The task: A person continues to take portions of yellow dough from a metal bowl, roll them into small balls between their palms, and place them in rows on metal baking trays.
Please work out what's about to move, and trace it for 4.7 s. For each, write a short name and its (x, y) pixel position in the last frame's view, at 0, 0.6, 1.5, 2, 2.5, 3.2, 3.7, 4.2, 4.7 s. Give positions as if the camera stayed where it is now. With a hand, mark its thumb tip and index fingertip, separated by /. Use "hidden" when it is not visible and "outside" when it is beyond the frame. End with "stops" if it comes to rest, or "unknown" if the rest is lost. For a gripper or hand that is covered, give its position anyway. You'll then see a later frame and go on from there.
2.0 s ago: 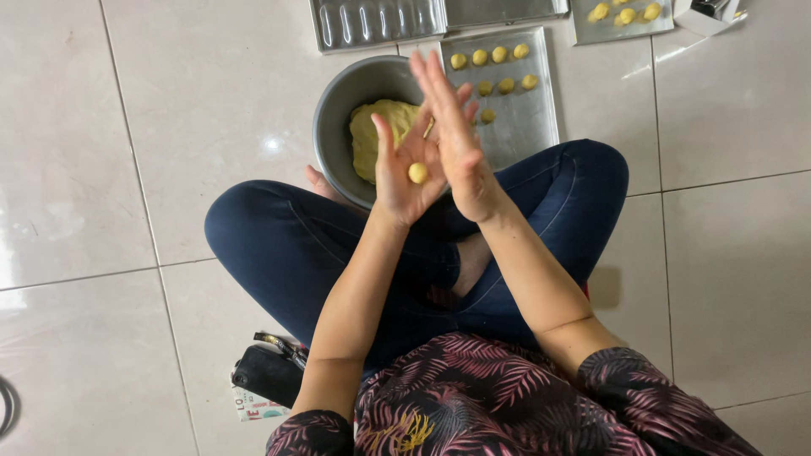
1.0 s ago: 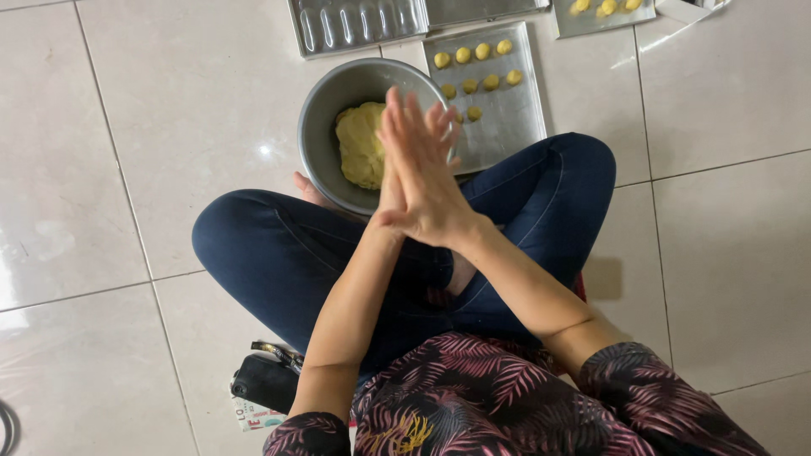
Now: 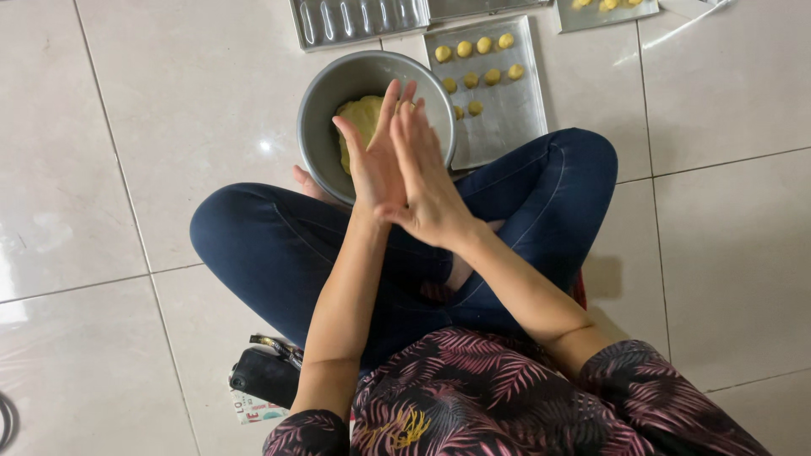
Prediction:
small yellow dough ball: hidden hidden (398, 174) (504, 102) (494, 104) stops
left hand: (340, 123)/(402, 82) (350, 124)/(414, 82) (336, 122)/(408, 77) (337, 120)/(392, 78) (338, 120)/(389, 77) (338, 120)/(388, 78) (346, 109)/(360, 80) (397, 158)/(379, 108) (397, 143)/(378, 107)
right hand: (376, 214)/(397, 119) (390, 180)/(423, 87) (394, 182)/(392, 155) (500, 102)/(507, 99) (512, 109)/(510, 82) (515, 135)/(495, 99) (506, 98)/(510, 64) (415, 139)/(413, 130) (402, 139)/(401, 135)

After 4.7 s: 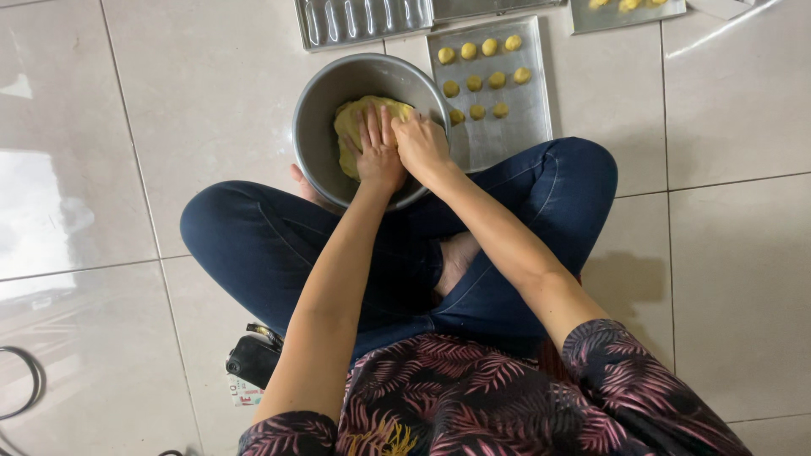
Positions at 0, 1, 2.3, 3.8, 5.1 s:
left hand: (401, 143)/(383, 107) (414, 151)/(386, 107) (414, 142)/(406, 108) (339, 171)/(371, 115) (288, 136)/(369, 88)
right hand: (406, 139)/(404, 136) (407, 137)/(411, 121) (406, 145)/(405, 138) (305, 183)/(318, 94) (318, 216)/(335, 112)

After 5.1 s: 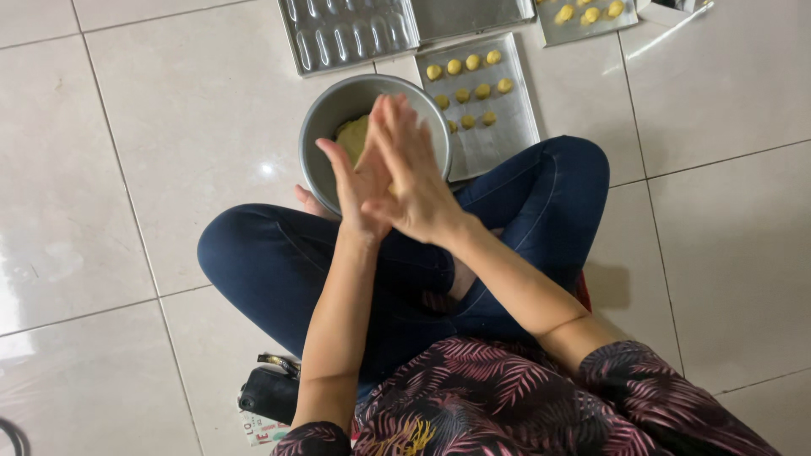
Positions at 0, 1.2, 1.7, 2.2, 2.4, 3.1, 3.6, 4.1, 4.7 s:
left hand: (317, 145)/(388, 96) (322, 147)/(382, 95) (371, 149)/(413, 107) (316, 150)/(373, 97) (375, 152)/(443, 119) (323, 148)/(381, 97) (329, 149)/(389, 99) (334, 171)/(370, 105) (351, 144)/(406, 100)
right hand: (356, 220)/(365, 118) (371, 201)/(383, 108) (390, 140)/(429, 57) (353, 246)/(335, 159) (393, 167)/(403, 72) (373, 197)/(394, 97) (358, 232)/(368, 123) (361, 240)/(365, 132) (367, 201)/(384, 106)

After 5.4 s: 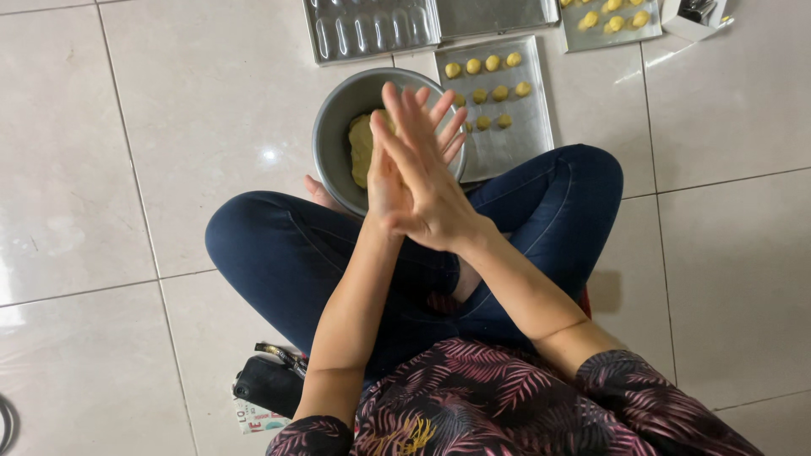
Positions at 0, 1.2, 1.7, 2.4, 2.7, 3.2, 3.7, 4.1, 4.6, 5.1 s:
small yellow dough ball: hidden (426, 167) (414, 172) (399, 178) (446, 144) (524, 119) (524, 116) (524, 119) stops
left hand: (361, 165)/(389, 109) (352, 133)/(416, 88) (376, 152)/(426, 94) (340, 134)/(399, 87) (350, 133)/(408, 94) (346, 132)/(397, 91) (348, 133)/(397, 91) (349, 135)/(397, 93) (335, 133)/(377, 92) (405, 170)/(387, 125)
right hand: (379, 189)/(392, 89) (389, 197)/(415, 101) (393, 181)/(418, 93) (401, 190)/(394, 145) (445, 154)/(444, 130) (518, 121)/(523, 118) (557, 135)/(534, 105) (554, 141)/(525, 115) (561, 132)/(535, 99) (433, 161)/(421, 142)

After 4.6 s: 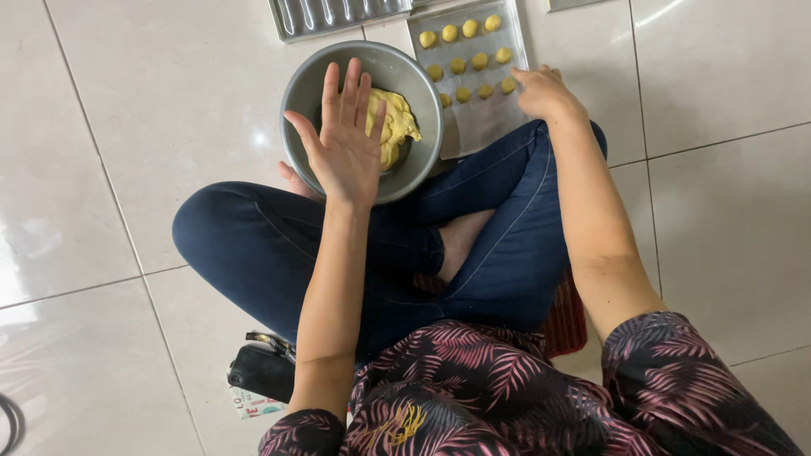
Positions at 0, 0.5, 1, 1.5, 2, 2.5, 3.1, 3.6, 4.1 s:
small yellow dough ball: hidden hidden hidden (387, 128) (392, 137) (406, 110) hidden hidden hidden
left hand: (289, 113)/(334, 64) (382, 145)/(359, 98) (390, 142)/(364, 99) (393, 135)/(383, 95) (392, 137)/(391, 106) (393, 142)/(390, 108) (326, 130)/(364, 99) (284, 122)/(320, 103) (313, 114)/(339, 115)
right hand: (541, 97)/(514, 62) (409, 135)/(396, 115) (395, 137)/(389, 123) (383, 135)/(384, 129) (387, 143)/(388, 136) (411, 122)/(402, 90) (347, 174)/(337, 171) (364, 166)/(355, 160) (391, 133)/(388, 119)

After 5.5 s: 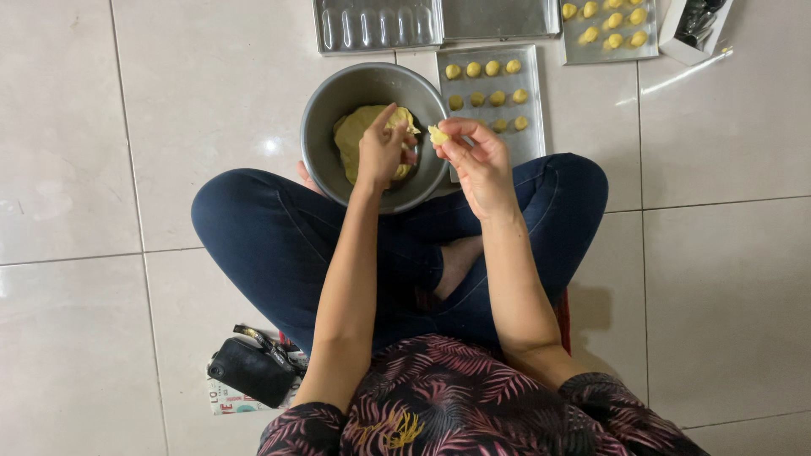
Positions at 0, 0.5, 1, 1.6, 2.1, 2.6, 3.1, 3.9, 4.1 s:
small yellow dough ball: (437, 136) (431, 193) (422, 272) (447, 296) (471, 318) (464, 324) (457, 331) (482, 305) hidden
left hand: (404, 126)/(399, 106) (389, 170)/(406, 146) (344, 248)/(404, 173) (368, 267)/(414, 173) (430, 323)/(456, 209) (412, 313)/(451, 217) (404, 320)/(437, 219) (427, 318)/(459, 205) (391, 287)/(430, 182)
right hand: (440, 143)/(441, 129) (403, 232)/(396, 225) (379, 335)/(380, 226) (402, 402)/(389, 298) (455, 370)/(456, 239) (434, 434)/(428, 325) (435, 400)/(441, 295) (452, 371)/(472, 242) (429, 410)/(436, 290)

